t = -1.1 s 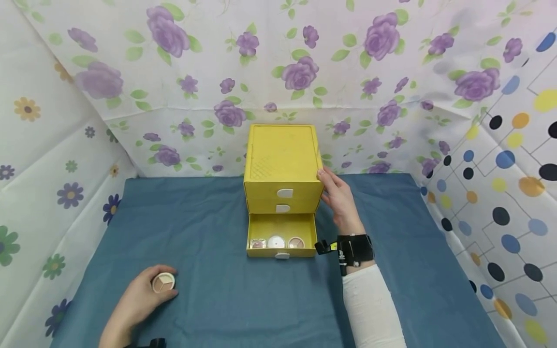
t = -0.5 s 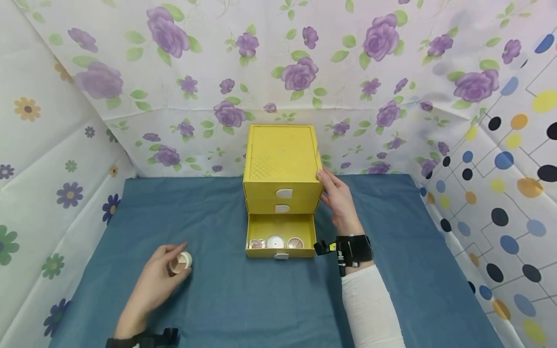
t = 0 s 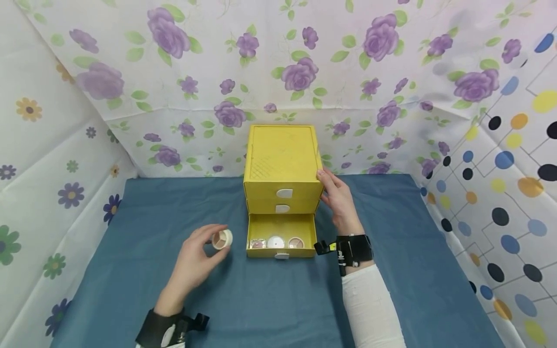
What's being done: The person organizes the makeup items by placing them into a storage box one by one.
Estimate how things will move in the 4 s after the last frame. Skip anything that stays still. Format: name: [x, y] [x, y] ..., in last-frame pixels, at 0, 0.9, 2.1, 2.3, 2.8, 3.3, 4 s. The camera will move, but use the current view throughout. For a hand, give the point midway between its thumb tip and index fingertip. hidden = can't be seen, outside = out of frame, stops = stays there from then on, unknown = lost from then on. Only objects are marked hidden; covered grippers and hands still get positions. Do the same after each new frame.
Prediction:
round cream concealer pot: [222, 239] [292, 230] [287, 226] [287, 226] [287, 226] [287, 226] hidden
left hand: [228, 236] [289, 236] [285, 225] [283, 230] [286, 259] [283, 246] unknown

